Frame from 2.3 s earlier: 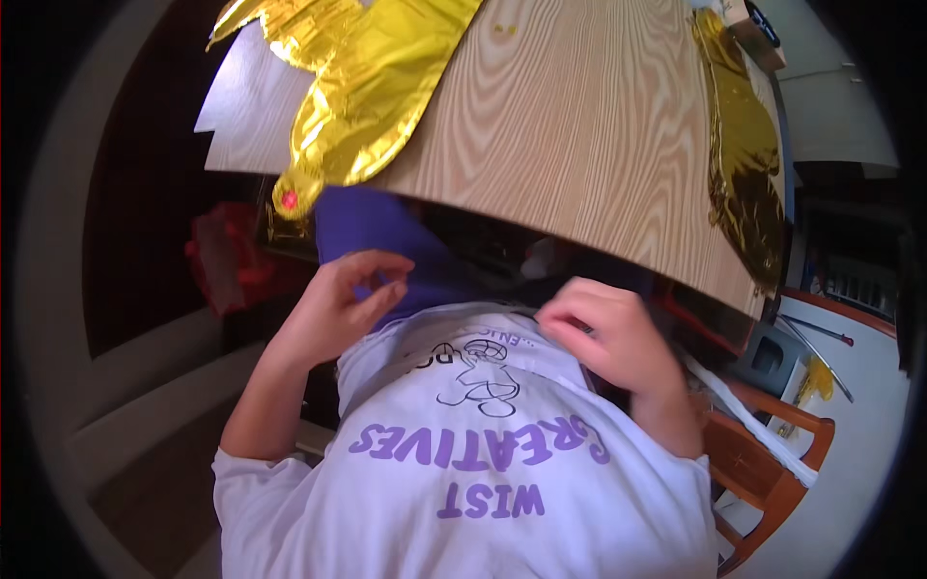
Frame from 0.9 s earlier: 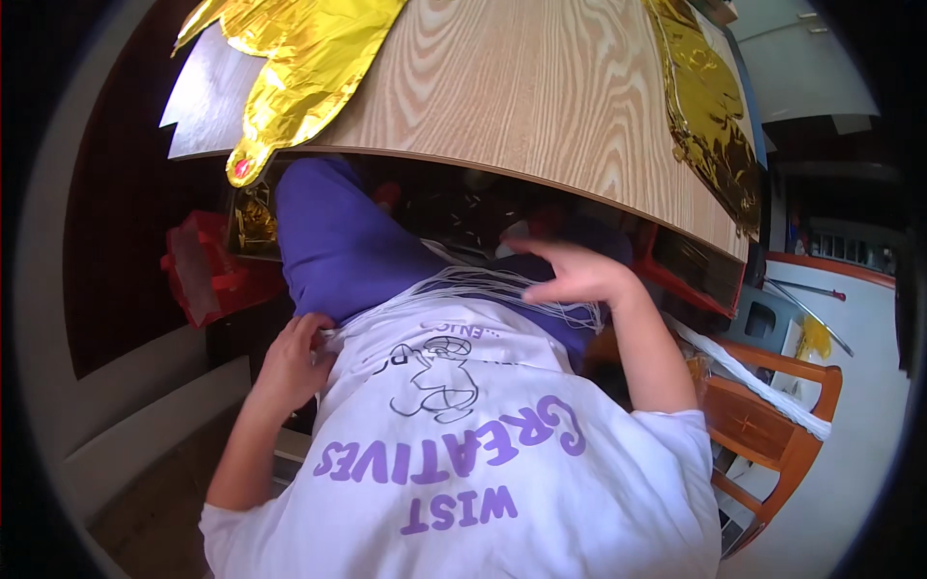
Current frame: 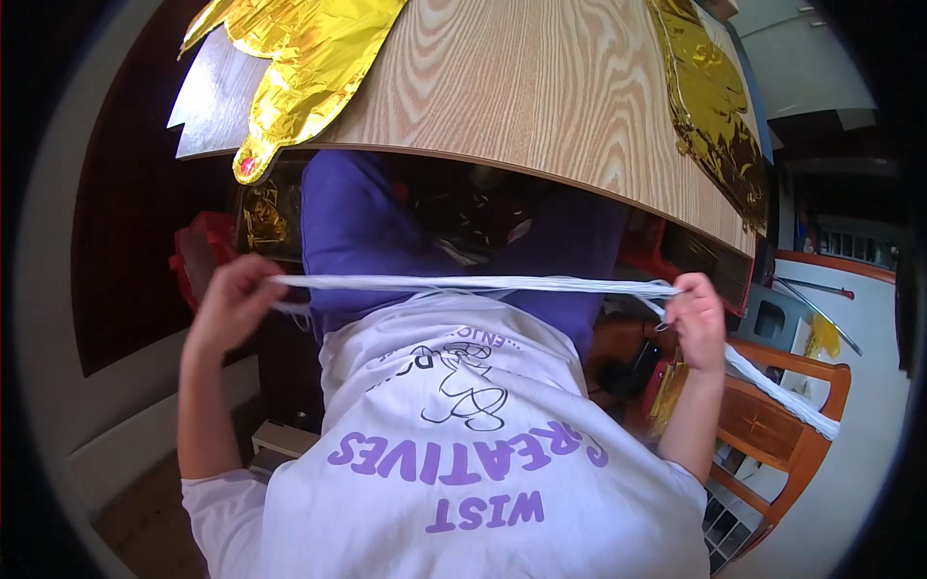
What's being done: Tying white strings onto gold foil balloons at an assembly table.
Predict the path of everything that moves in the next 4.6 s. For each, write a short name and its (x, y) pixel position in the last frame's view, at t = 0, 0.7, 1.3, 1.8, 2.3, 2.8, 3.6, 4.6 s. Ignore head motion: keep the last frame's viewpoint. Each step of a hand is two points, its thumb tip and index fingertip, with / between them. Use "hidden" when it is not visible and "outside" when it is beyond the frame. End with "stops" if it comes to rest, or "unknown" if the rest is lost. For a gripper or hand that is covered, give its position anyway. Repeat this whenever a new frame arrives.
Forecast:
bundle of long white strings: (471, 284) (445, 276) (437, 269) (432, 269) (446, 271) stops
white string: hidden hidden hidden (402, 264) (397, 246) (443, 214) (407, 260) (448, 202)
left hand: (276, 290)/(280, 283) (370, 266)/(374, 258) (369, 272)/(374, 263) (366, 274)/(372, 265) (390, 248)/(392, 218) (425, 228)/(425, 217) (392, 232)/(407, 217) (402, 209)/(408, 200)
right hand: (678, 293)/(677, 292) (491, 256)/(495, 256) (440, 269)/(448, 263) (428, 264)/(431, 262) (415, 241)/(417, 240) (451, 202)/(438, 179) (426, 347)/(439, 331) (500, 210)/(513, 211)

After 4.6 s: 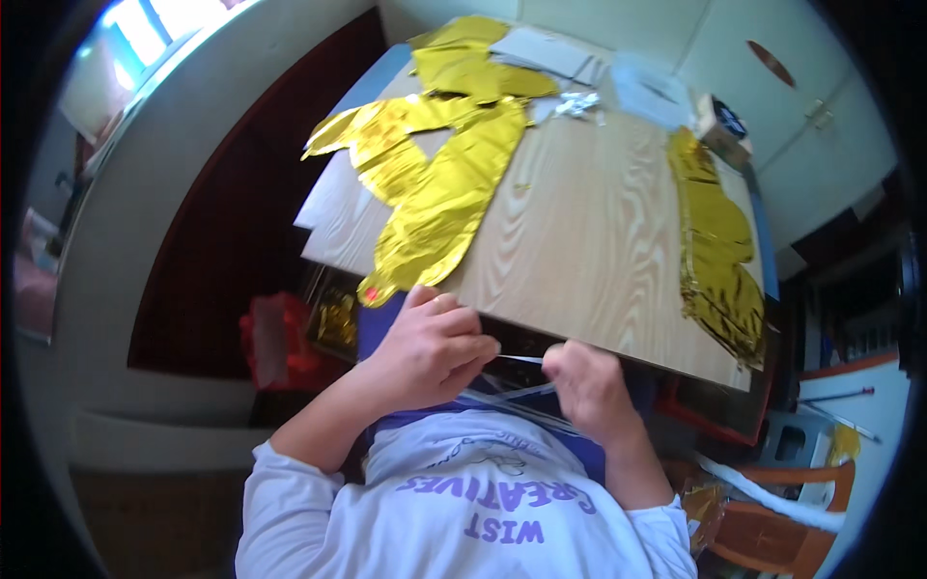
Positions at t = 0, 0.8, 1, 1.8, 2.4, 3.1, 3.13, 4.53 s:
white string: (514, 358) (511, 341) (543, 383) (544, 371) (552, 395) (534, 329) (549, 360) (557, 352)
left hand: (484, 356)/(490, 352) (507, 358)/(521, 344) (525, 414)/(541, 410) (528, 383)/(535, 383) (532, 416)/(545, 411) (514, 336)/(522, 335) (523, 357)/(533, 355) (542, 346)/(554, 350)
right hand: (546, 367)/(554, 368) (526, 374)/(528, 371) (558, 331)/(563, 336) (550, 377)/(560, 378) (544, 363)/(558, 363) (544, 392)/(547, 393) (548, 372)/(550, 374) (549, 322)/(554, 321)

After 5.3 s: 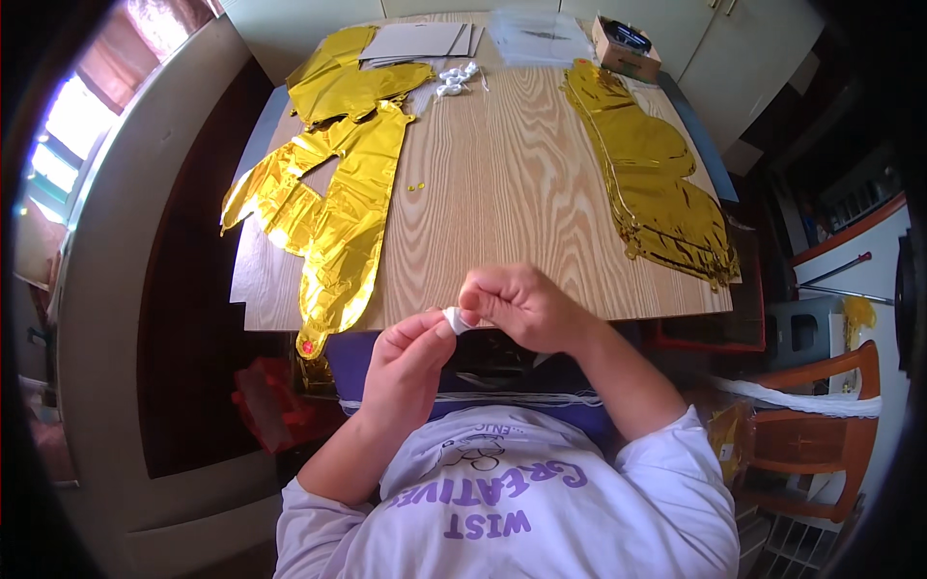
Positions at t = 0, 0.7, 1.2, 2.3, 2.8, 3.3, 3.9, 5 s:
bundle of long white strings: (475, 398) (475, 398) (475, 398) (475, 398) (475, 398) (475, 398) (462, 403) (417, 438)
white string: (455, 318) (466, 324) (471, 364) (462, 387) (474, 166) (452, 99) stops
white string: hidden hidden hidden hidden hidden hidden (458, 394) (441, 407)
left hand: (445, 322)/(465, 314) (465, 343)/(480, 329) (469, 371)/(480, 382) (462, 369)/(471, 386) (418, 296)/(433, 266) (435, 386)/(452, 363) (424, 405)/(424, 392) (422, 398)/(424, 390)
right hand: (461, 311)/(466, 319) (482, 337)/(476, 315) (490, 360)/(479, 353) (483, 395)/(491, 380) (476, 170)/(484, 168) (469, 92)/(469, 95) (496, 389)/(498, 381) (427, 382)/(402, 376)

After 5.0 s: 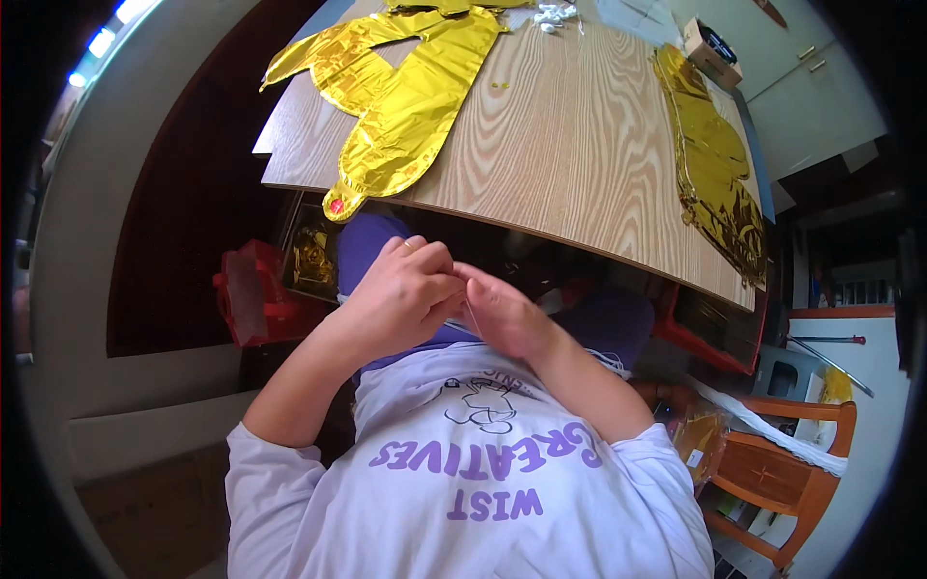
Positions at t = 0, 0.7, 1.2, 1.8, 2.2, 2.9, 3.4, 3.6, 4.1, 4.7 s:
white string: (471, 311) (498, 276) (459, 237) (505, 247) (522, 274) (480, 197) (497, 237) (482, 285) (498, 230) (522, 236)
left hand: (452, 296)/(457, 288) (476, 253)/(499, 248) (471, 261)/(489, 246) (487, 254)/(507, 238) (497, 277)/(509, 261) (482, 227)/(499, 214) (492, 252)/(508, 252) (477, 288)/(506, 280) (486, 261)/(515, 244) (508, 263)/(518, 253)
right hand: (468, 276)/(433, 268) (502, 336)/(514, 330) (502, 337)/(503, 332) (506, 328)/(514, 325) (523, 266)/(531, 269) (509, 315)/(515, 316) (551, 218)/(549, 225) (552, 209)/(552, 213) (512, 300)/(523, 294) (529, 267)/(542, 275)

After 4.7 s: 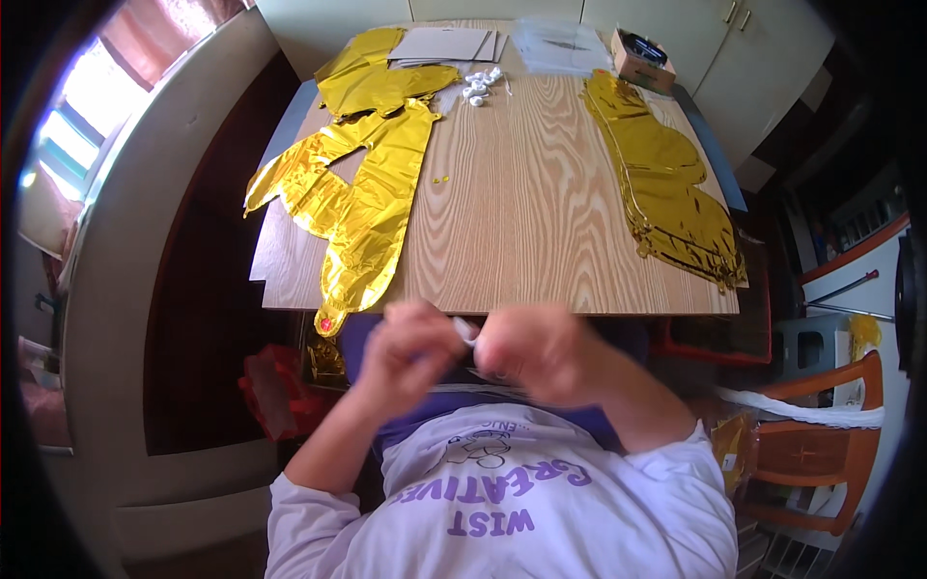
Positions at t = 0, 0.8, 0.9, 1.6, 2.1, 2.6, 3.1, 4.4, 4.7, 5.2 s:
bundle of long white strings: (478, 389) (478, 389) (478, 389) (478, 389) (478, 389) (478, 389) (478, 389) (478, 389) (478, 389) (440, 393)
white string: (465, 331) (437, 307) (495, 369) (410, 282) (465, 305) (465, 308) (492, 357) (494, 100) (486, 96) (486, 96)
left hand: (461, 354)/(468, 344) (437, 324)/(448, 320) (467, 363)/(483, 358) (432, 310)/(448, 303) (462, 317)/(474, 304) (458, 332)/(471, 301) (482, 365)/(483, 367) (447, 320)/(460, 289) (425, 362)/(437, 335) (424, 395)/(426, 381)
right hand: (470, 360)/(487, 361) (466, 374)/(479, 370) (474, 326)/(482, 327) (459, 352)/(472, 356) (463, 289)/(482, 295) (473, 324)/(491, 324) (501, 365)/(493, 344) (496, 98)/(502, 98) (538, 164)/(539, 155) (481, 394)/(487, 385)

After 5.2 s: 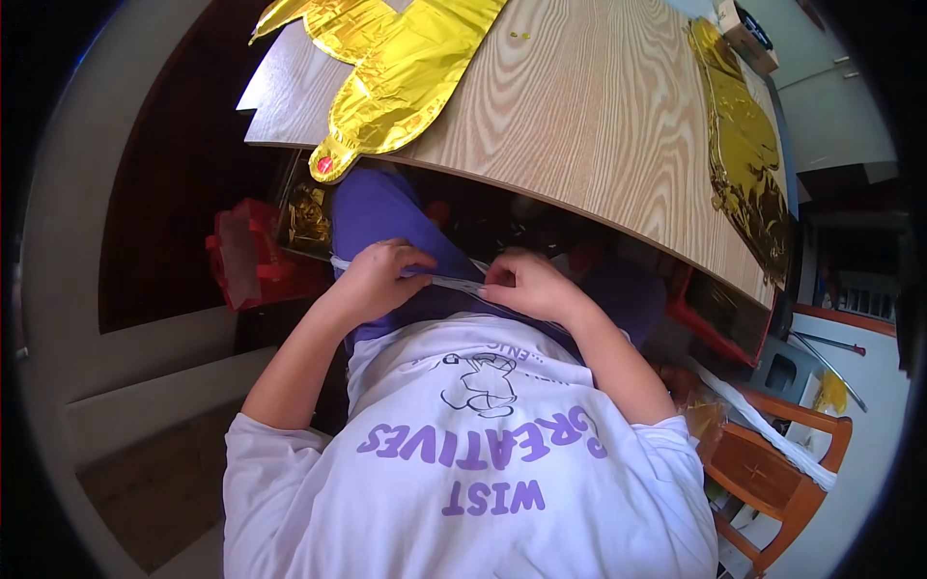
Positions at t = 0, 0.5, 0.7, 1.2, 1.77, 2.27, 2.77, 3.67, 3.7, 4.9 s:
bundle of long white strings: (461, 285) (556, 300) stops
white string: (458, 278) (498, 288) (510, 266) (491, 274) (470, 227) (495, 242) (515, 221) (526, 253) (504, 226) (532, 203)
left hand: (423, 281)/(428, 264) (488, 303)/(491, 291) (493, 291)/(495, 280) (462, 277)/(465, 282) (467, 218)/(484, 199) (473, 264)/(490, 251) (497, 240)/(509, 236) (509, 284)/(527, 278) (499, 250)/(514, 243) (511, 218)/(525, 213)
right hand: (489, 294)/(495, 285) (504, 289)/(507, 291) (524, 261)/(500, 231) (516, 282)/(517, 270) (500, 340)/(495, 336) (533, 244)/(537, 236) (523, 241)/(535, 242) (545, 211)/(567, 217) (534, 241)/(555, 245) (518, 289)/(537, 277)

